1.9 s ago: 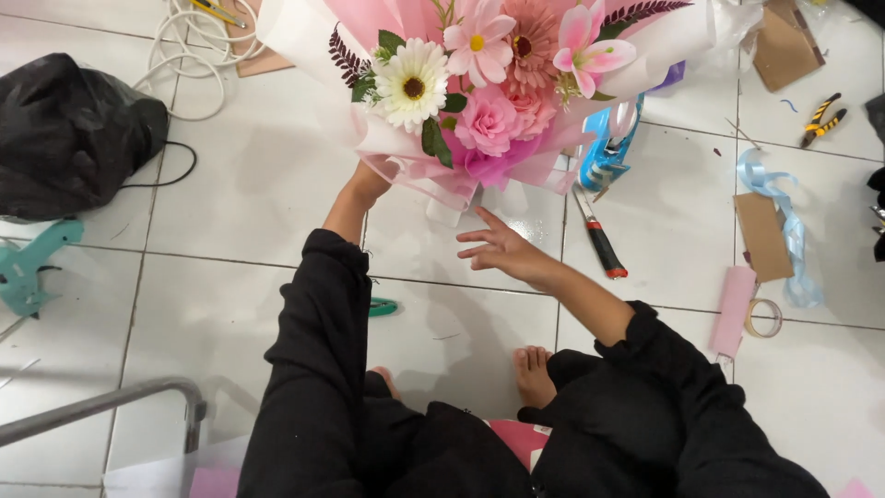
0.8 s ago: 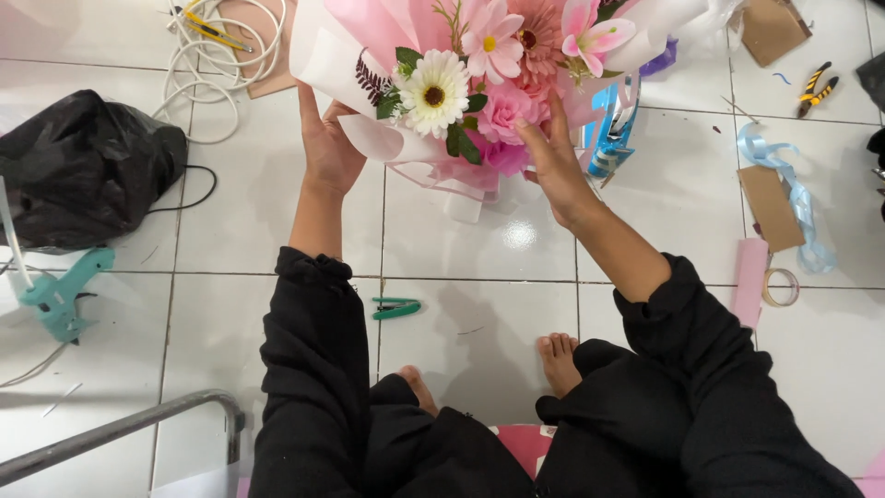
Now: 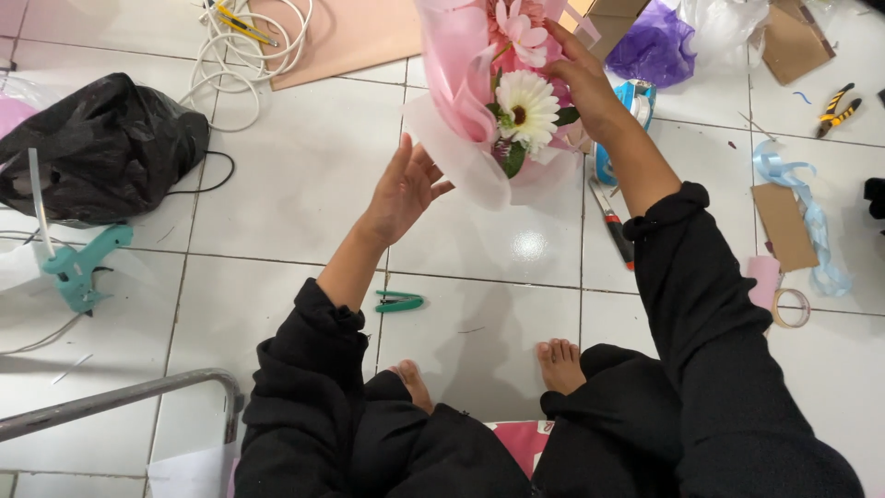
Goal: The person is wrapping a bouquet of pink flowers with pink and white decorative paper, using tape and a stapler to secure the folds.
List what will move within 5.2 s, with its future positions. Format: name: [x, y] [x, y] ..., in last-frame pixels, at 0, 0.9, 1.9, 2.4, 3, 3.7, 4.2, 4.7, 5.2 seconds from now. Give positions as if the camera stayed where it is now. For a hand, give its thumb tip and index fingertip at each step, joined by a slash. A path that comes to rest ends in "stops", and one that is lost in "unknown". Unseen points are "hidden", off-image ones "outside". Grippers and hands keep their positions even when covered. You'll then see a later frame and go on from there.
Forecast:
pink flower bouquet wrapped in pink and white paper: [498, 94] [513, 92] [604, 74] [608, 89] [497, 158] [474, 197] [473, 198] [484, 194] [477, 190]
left hand: [406, 136]/[462, 134] [478, 145]/[461, 83] [547, 158]/[491, 74] [559, 144]/[521, 81] [486, 251]/[448, 228] [468, 276]/[437, 263] [441, 262]/[426, 269] [467, 209]/[468, 212] [474, 225]/[480, 209]
right hand: [546, 68]/[541, 18] [512, 183]/[551, 111] [761, 129]/[806, 108] [547, 183]/[574, 138] [501, 263]/[505, 250] [545, 161]/[527, 171] [584, 84]/[571, 91] [592, 68]/[574, 78] [532, 84]/[496, 128]

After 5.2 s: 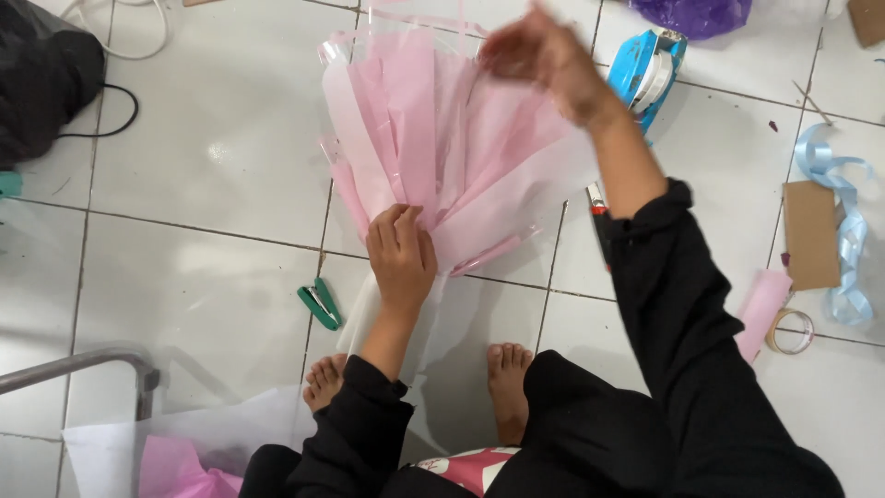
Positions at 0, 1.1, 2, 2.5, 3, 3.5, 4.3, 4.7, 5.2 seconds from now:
pink flower bouquet wrapped in pink and white paper: [429, 173] [451, 172] stops
left hand: [410, 226]/[417, 208] [595, 225]/[617, 216] [568, 261]/[587, 251] [628, 180]/[659, 150] [615, 190]/[645, 157] [543, 233]/[524, 190] [528, 230]/[508, 182] [528, 230]/[511, 184] [528, 235]/[516, 187]
right hand: [490, 43]/[440, 102] [660, 117]/[655, 126] [635, 145]/[636, 148] [647, 155]/[646, 152] [635, 178]/[631, 179] [600, 149]/[635, 105] [591, 136]/[620, 95] [607, 120]/[609, 116] [589, 148]/[595, 131]

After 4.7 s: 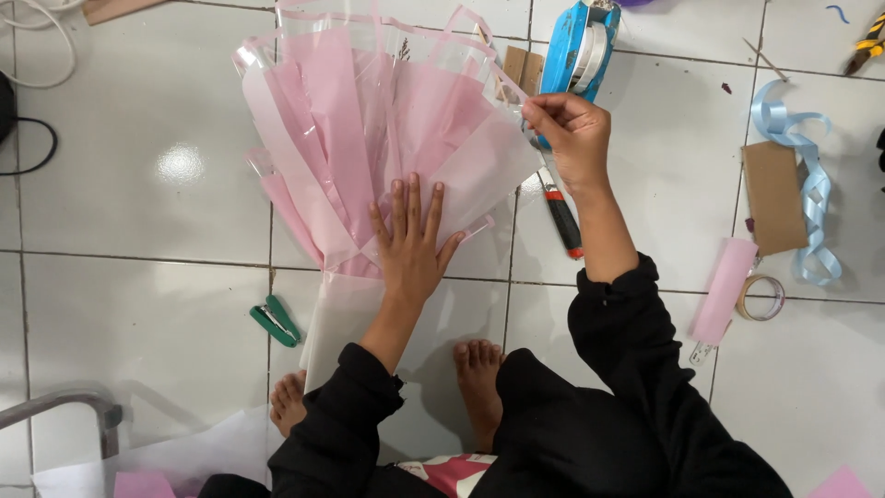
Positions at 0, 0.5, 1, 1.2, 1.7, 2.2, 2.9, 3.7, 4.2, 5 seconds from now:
left hand: [467, 230]/[440, 184] [468, 235]/[447, 187] [456, 221]/[436, 184] [436, 211]/[424, 180] [426, 212]/[438, 188] [431, 134]/[458, 91] [409, 4]/outside [412, 172]/[423, 160] [417, 86]/[413, 5] [464, 235]/[444, 191]
right hand: [526, 108]/[528, 103] [513, 139]/[518, 120] [513, 150]/[556, 79] [512, 143]/[562, 73] [515, 204]/[524, 120] [520, 220]/[535, 138] [525, 207]/[541, 128] [530, 123]/[566, 73] [526, 119]/[557, 72] [527, 114]/[559, 70]

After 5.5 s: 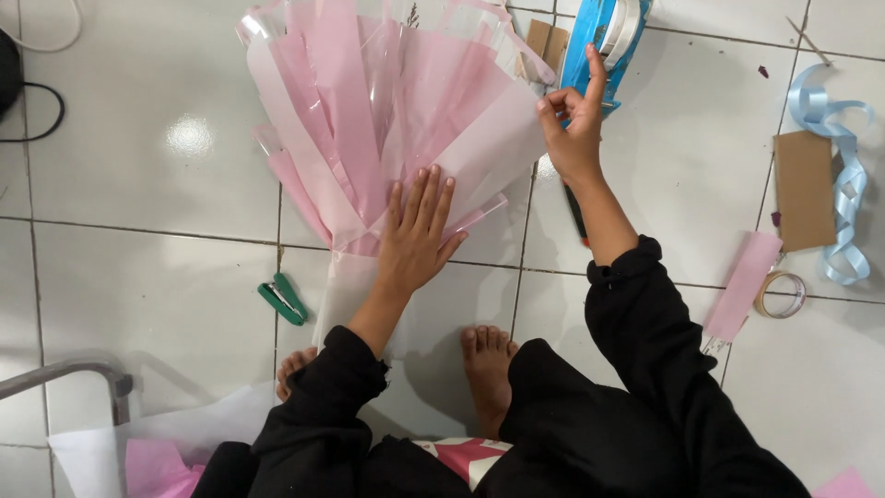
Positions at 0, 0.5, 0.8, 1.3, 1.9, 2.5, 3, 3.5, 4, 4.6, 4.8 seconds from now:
right hand: [543, 99]/[591, 48] [537, 108]/[583, 59] [537, 111]/[580, 58] [576, 89]/[579, 82] [482, 126]/[490, 118] [468, 137]/[473, 130] [463, 142]/[468, 135] [462, 144]/[467, 137] [460, 145]/[471, 134] [527, 92]/[541, 96] [619, 76]/[619, 76]

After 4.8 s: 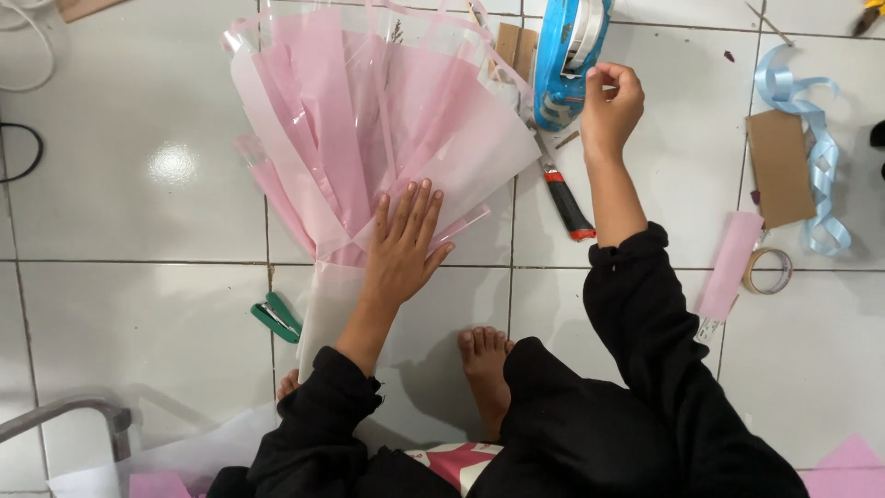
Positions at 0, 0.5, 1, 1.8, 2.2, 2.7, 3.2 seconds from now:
left hand: [456, 241]/[441, 192] [429, 253]/[410, 214] [410, 257]/[407, 233] [417, 260]/[425, 236] [421, 251]/[416, 228] [435, 245]/[411, 216] [396, 238]/[394, 209]
right hand: [591, 70]/[591, 71] [575, 78]/[580, 86] [581, 95]/[586, 102] [569, 117]/[569, 122] [568, 115]/[588, 108] [571, 114]/[581, 96] [571, 118]/[585, 93]

